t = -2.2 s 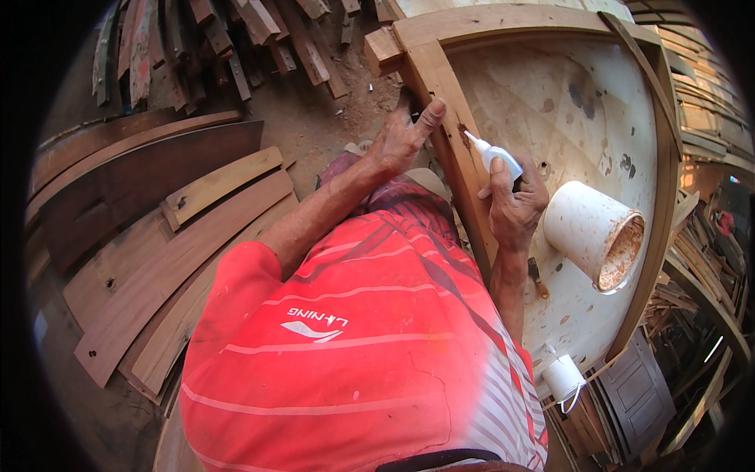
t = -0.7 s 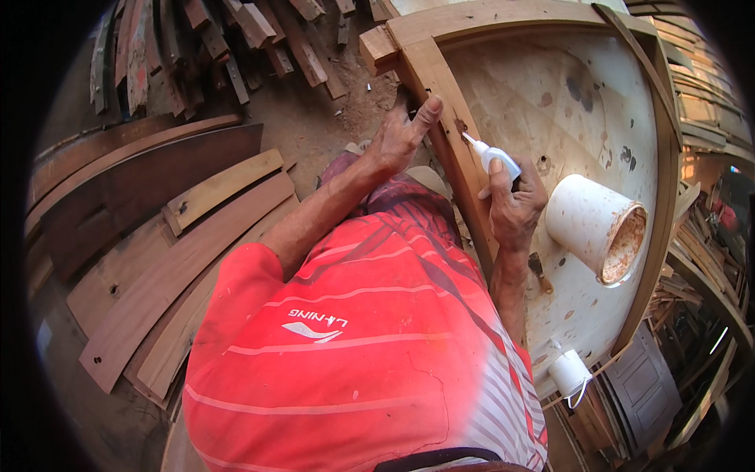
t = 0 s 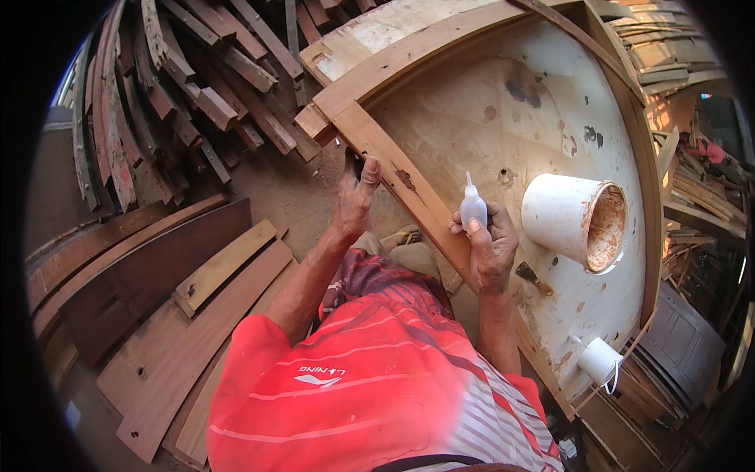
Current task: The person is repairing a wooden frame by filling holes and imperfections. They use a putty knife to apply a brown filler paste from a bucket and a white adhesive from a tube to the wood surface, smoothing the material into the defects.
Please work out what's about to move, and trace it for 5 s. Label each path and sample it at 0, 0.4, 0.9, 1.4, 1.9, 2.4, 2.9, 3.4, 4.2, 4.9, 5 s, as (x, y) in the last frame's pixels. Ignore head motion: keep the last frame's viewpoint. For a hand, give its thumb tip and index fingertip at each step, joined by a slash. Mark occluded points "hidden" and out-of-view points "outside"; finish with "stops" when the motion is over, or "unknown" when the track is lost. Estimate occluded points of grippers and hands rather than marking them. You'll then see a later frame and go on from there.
small white glue bottle with nozzle: (473, 209) (509, 274) (550, 320) (552, 274) (555, 270) (566, 290) stops
putty knife with wooden handle: (533, 278) (533, 278) (533, 278) (533, 278) (533, 278) (533, 278) (526, 266) (562, 306) (543, 362) (540, 350) (539, 348)
left hand: (373, 157)/(370, 148) (359, 159)/(330, 134) (514, 274)/(528, 262) (558, 234)/(554, 185) (582, 216)/(571, 161) (529, 276)/(530, 247) (521, 286)/(529, 272) (519, 285)/(527, 271) (525, 283)/(526, 267) (530, 299)/(525, 295) (530, 299)/(524, 296)
right hand: (472, 219)/(470, 205) (508, 279)/(516, 268) (545, 324)/(552, 318) (551, 281)/(557, 276) (549, 278)/(562, 273) (548, 309)/(550, 306) (525, 270)/(524, 261) (555, 308)/(558, 301) (537, 361)/(539, 358) (534, 352)/(538, 355) (534, 351)/(538, 354)

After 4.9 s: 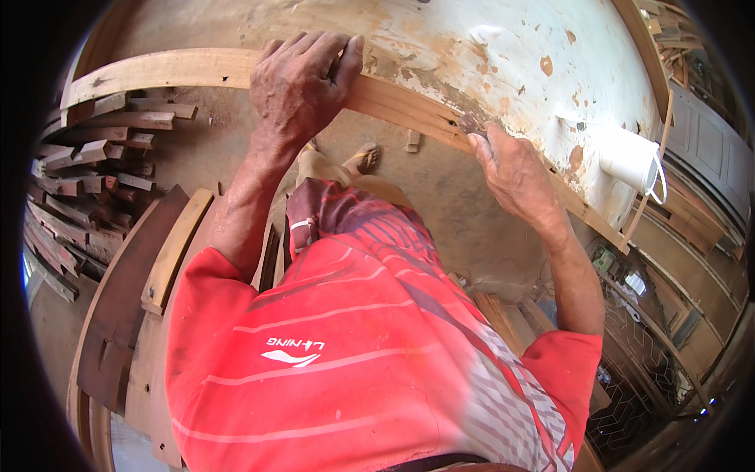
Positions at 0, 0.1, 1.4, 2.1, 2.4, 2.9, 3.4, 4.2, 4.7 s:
putty knife with wooden handle: (475, 129) (474, 127) (477, 130) (468, 135) (464, 126) (484, 134) (488, 132) (486, 139) (485, 143)
left hand: (357, 44)/(345, 45) (356, 44)/(345, 47) (328, 39)/(321, 51) (347, 42)/(333, 55) (344, 42)/(334, 50) (346, 45)/(333, 54) (351, 48)/(339, 55) (334, 38)/(323, 49) (337, 39)/(326, 41)
right hand: (475, 141)/(491, 147) (475, 140)/(491, 145) (502, 129)/(499, 124) (489, 146)/(492, 141) (472, 140)/(483, 143) (488, 148)/(500, 149) (485, 145)/(500, 147) (490, 168)/(493, 160) (501, 153)/(495, 141)

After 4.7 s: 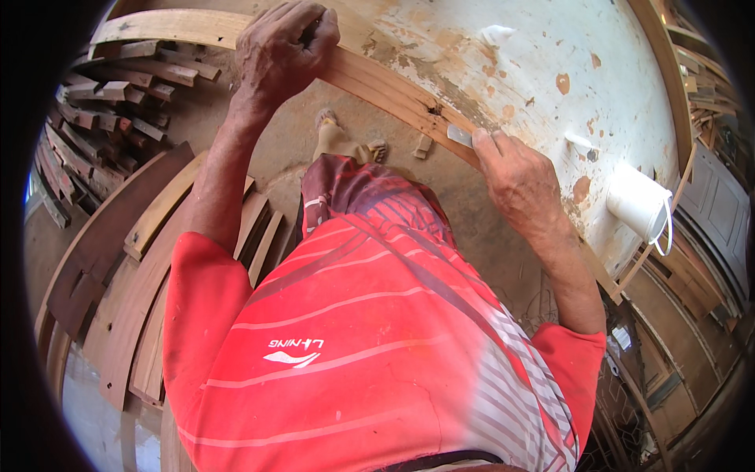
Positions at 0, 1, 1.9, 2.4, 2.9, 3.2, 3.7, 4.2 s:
putty knife with wooden handle: (467, 139) (465, 131) (471, 129) (462, 119) (456, 117) (452, 116) (443, 118) (451, 110)
right hand: (490, 158)/(484, 143) (471, 145)/(473, 136) (467, 143)/(481, 144) (465, 137)/(480, 136) (454, 127)/(471, 131) (450, 129)/(467, 134) (449, 123)/(463, 119) (451, 122)/(472, 125)

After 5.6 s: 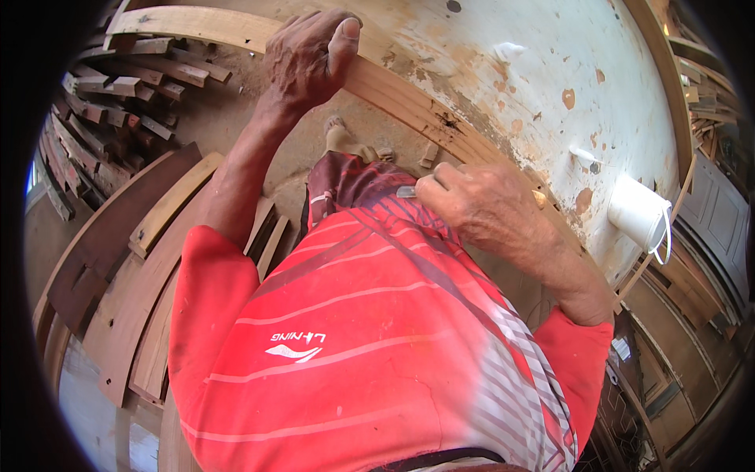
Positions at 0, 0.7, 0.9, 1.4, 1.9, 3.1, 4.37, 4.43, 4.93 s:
putty knife with wooden handle: (412, 192) (461, 143) (457, 143) (466, 134) (485, 107) (465, 135) (473, 145) (473, 145) (468, 151)
left hand: (351, 22)/(357, 21) (353, 24)/(355, 24) (351, 23)/(353, 26) (347, 20)/(355, 21) (351, 19)/(358, 22) (383, 29)/(369, 26) (394, 128)/(401, 71) (393, 129)/(400, 73) (387, 136)/(392, 81)
right hand: (448, 177)/(449, 170) (485, 165)/(468, 126) (477, 166)/(463, 126) (472, 157)/(470, 121) (479, 130)/(477, 99) (466, 165)/(457, 137) (489, 167)/(487, 145) (489, 170)/(487, 143) (490, 178)/(484, 145)

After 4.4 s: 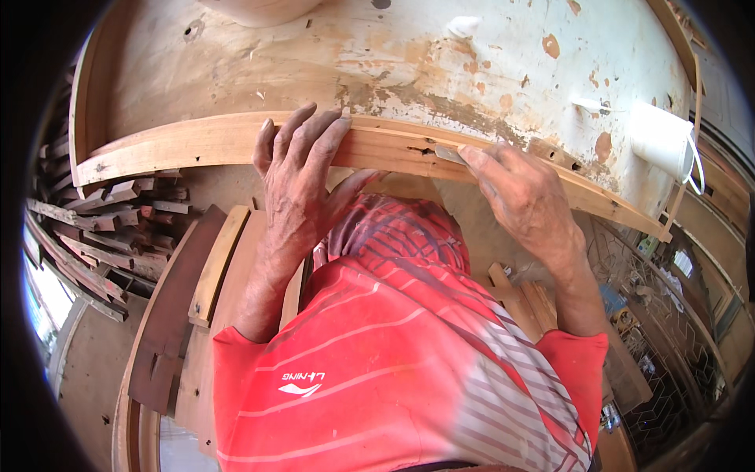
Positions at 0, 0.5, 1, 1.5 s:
right hand: (483, 176)/(469, 152) (486, 184)/(467, 154) (496, 166)/(468, 145) (487, 125)/(466, 125)

